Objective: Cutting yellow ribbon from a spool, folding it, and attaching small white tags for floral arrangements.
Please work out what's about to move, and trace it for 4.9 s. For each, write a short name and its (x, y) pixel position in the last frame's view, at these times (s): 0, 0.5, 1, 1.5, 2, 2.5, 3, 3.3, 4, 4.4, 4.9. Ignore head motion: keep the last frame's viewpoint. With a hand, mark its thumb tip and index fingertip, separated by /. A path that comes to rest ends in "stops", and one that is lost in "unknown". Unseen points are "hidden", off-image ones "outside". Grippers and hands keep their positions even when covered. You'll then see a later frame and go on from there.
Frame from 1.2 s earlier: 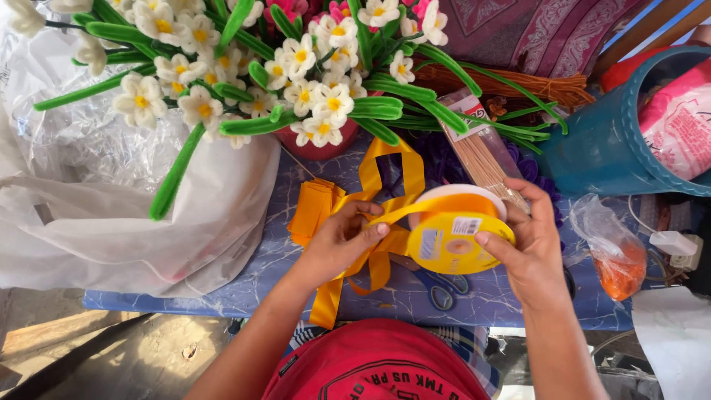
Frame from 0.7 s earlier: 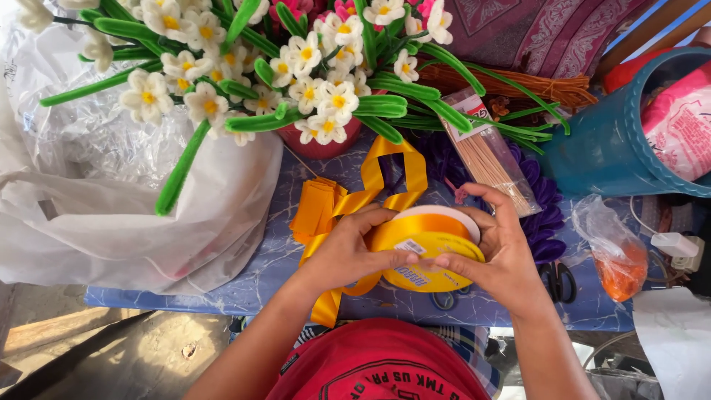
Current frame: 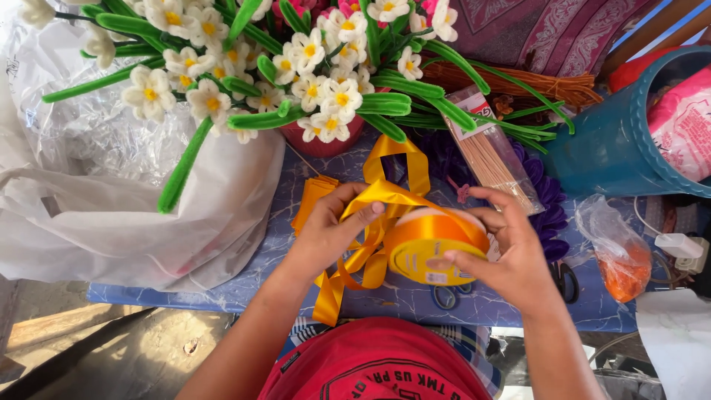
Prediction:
yellow ribbon spool: (437, 248) (429, 239) (385, 186) (426, 211) (465, 216) (421, 222) (418, 219) (395, 190) (493, 236) (450, 222) (452, 207)
loose length of yellow satin ribbon: (364, 236) (383, 272) (385, 267) (383, 277) (374, 260) (380, 277) (383, 271) (380, 272) (372, 241) (372, 246) (368, 246)
left hand: (383, 209)/(386, 196) (407, 254)/(408, 202) (373, 212)/(364, 187) (413, 245)/(408, 206) (351, 330)/(387, 293) (402, 243)/(398, 195) (400, 240)/(394, 195) (381, 213)/(371, 184) (417, 251)/(424, 222) (387, 232)/(390, 197) (299, 211)/(313, 199)
right hand: (447, 263)/(474, 190) (442, 250)/(460, 202) (446, 320)/(423, 270) (430, 250)/(446, 215) (467, 240)/(484, 202) (444, 261)/(464, 203) (460, 261)/(461, 232) (477, 283)/(470, 240) (506, 238)/(530, 220) (467, 215)/(474, 220) (468, 204)/(486, 204)

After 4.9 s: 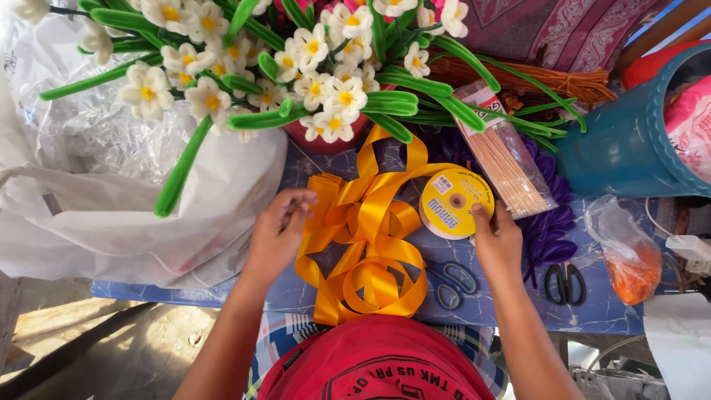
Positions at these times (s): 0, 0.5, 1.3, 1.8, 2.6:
loose length of yellow satin ribbon: (370, 242) (375, 244) (368, 243) (368, 245) (384, 227)
left hand: (301, 206)/(315, 194) (350, 251)/(358, 240) (319, 213)/(305, 180) (302, 251)/(295, 246) (334, 231)/(351, 185)
right hand: (473, 201)/(492, 201) (422, 240)/(413, 233) (398, 278)/(396, 264) (417, 268)/(411, 254) (444, 259)/(440, 259)

